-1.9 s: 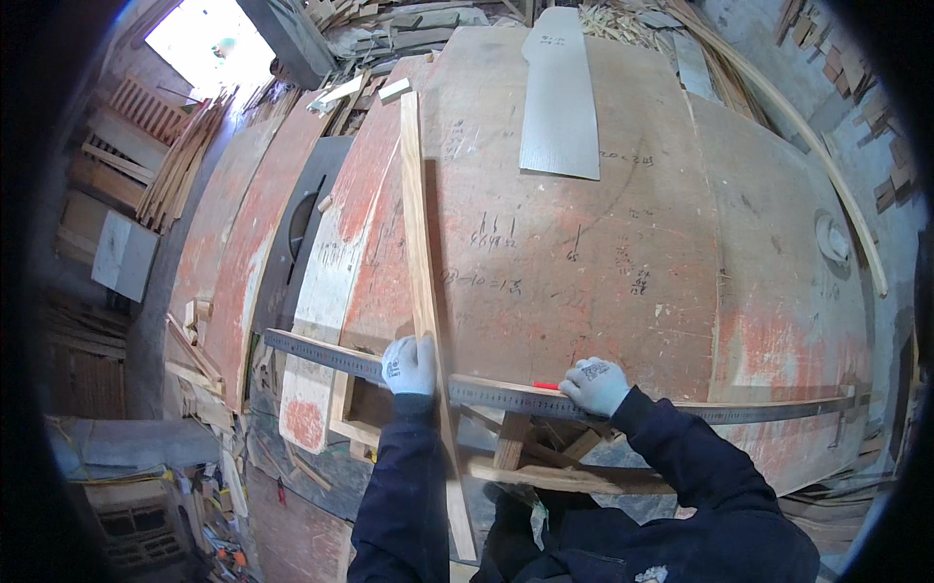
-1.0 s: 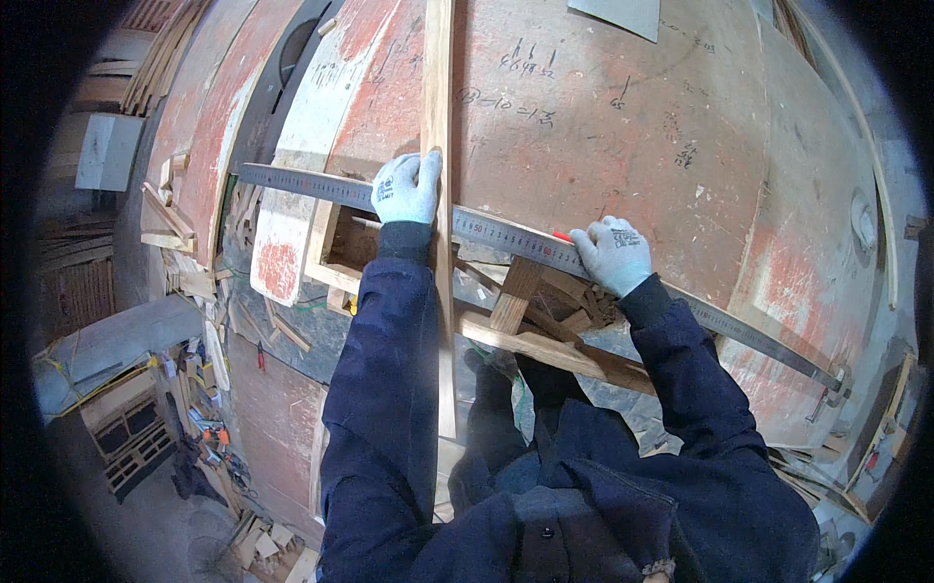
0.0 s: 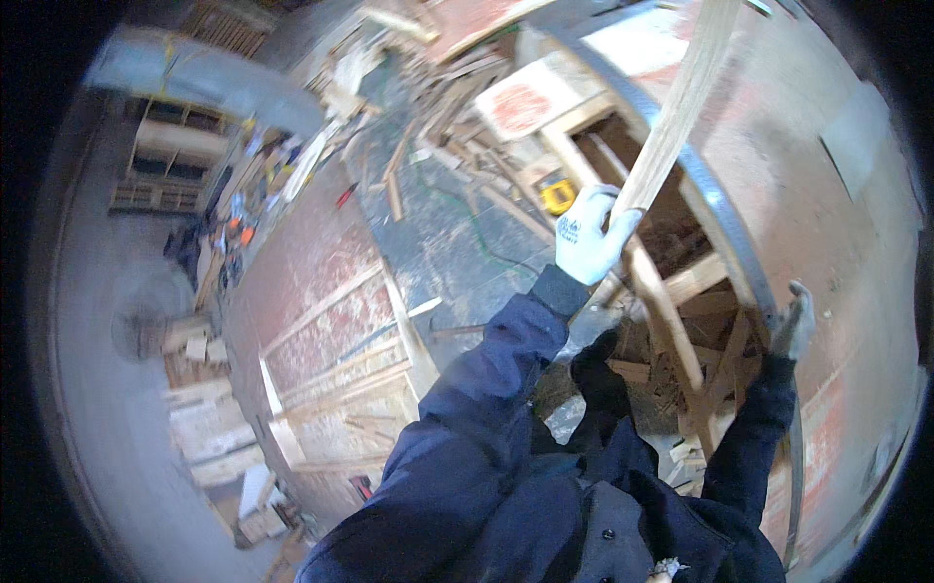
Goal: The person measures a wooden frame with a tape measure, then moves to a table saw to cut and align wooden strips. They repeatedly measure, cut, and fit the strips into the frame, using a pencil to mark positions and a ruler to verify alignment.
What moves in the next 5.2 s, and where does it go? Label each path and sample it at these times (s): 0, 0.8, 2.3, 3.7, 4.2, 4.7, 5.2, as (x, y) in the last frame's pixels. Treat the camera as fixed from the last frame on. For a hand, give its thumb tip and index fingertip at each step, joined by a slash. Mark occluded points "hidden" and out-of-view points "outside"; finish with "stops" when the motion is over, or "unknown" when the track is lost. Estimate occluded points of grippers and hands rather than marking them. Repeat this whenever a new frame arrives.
long wooden strip: (652, 163) (380, 407) (495, 532) (486, 539) (494, 516) (473, 473) (422, 415)
red pencil: (664, 369) (504, 487) outside outside outside (503, 562) (474, 470)
left hand: (634, 216)/(621, 207) (392, 418)/(405, 416) (347, 542)/(347, 543) (403, 502)/(403, 504) (407, 458)/(408, 459) (418, 439)/(422, 441) (427, 425)/(435, 427)
right hand: (801, 291)/(791, 284) (491, 477)/(501, 471) outside outside outside (501, 558)/(503, 558) (469, 467)/(471, 467)

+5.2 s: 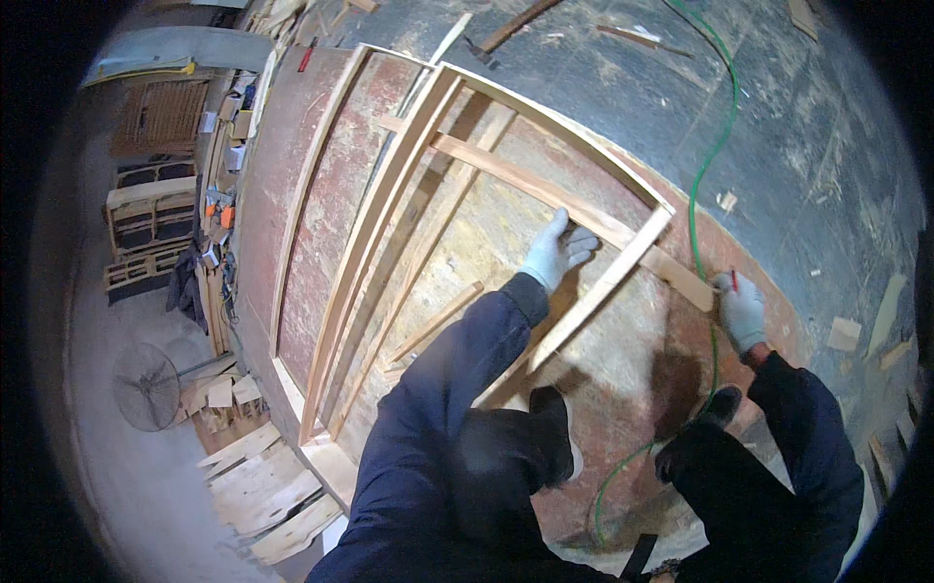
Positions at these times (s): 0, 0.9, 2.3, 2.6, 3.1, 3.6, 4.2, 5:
long wooden strip: (537, 187) (502, 129) (511, 113) (536, 132) (534, 130) (531, 124) (512, 118) (527, 126)
red pencil: (734, 281) (682, 254) hidden (678, 290) (705, 279) (719, 272) (732, 278) (730, 287)
left hand: (562, 207)/(584, 220) (536, 146)/(545, 148) (620, 181)/(626, 195) (616, 181)/(617, 194) (617, 181)/(617, 197) (626, 188)/(622, 200) (614, 176)/(617, 191) (607, 177)/(611, 191)
right hand: (722, 277)/(721, 282) (664, 260)/(662, 274) (651, 281)/(647, 285) (671, 270)/(654, 283) (718, 259)/(685, 270) (725, 254)/(698, 264) (742, 261)/(720, 264) (736, 273)/(718, 279)

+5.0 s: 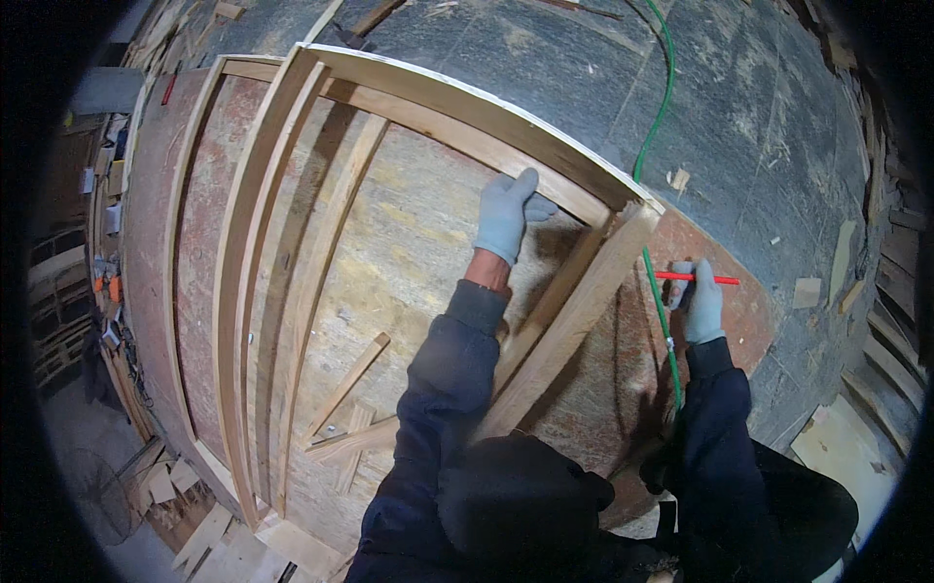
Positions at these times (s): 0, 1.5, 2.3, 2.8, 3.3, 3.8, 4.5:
long wooden strip: (416, 117) (294, 264) (290, 341) (303, 378) (322, 502) outside hidden
red pencil: (696, 277) (730, 282) (680, 312) (674, 312) (682, 364) (818, 425) hidden
left hand: (532, 169)/(536, 186) (386, 425)/(370, 421) (357, 516)/(346, 513) (345, 539)/(336, 535) outside outside unknown
right hand: (700, 259)/(680, 270) (729, 258)/(703, 274) (678, 289)/(656, 307) (670, 289)/(653, 308) (668, 347)/(663, 368) (799, 438)/(787, 444) unknown

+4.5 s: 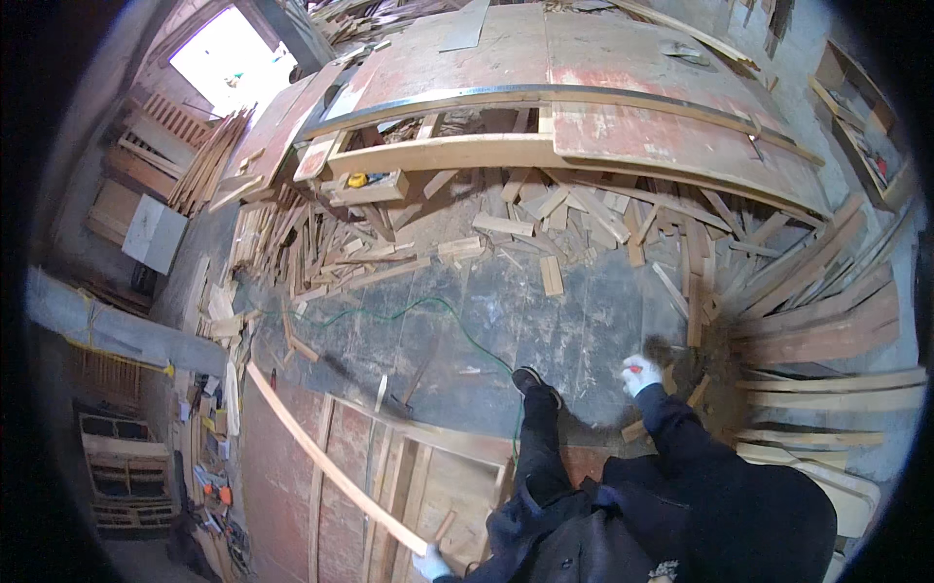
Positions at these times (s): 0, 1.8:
long wooden strip: (323, 461) (309, 154)
left hand: (433, 541)/(424, 542) (327, 164)/(331, 168)
right hand: (624, 375)/(623, 367) (384, 181)/(390, 185)

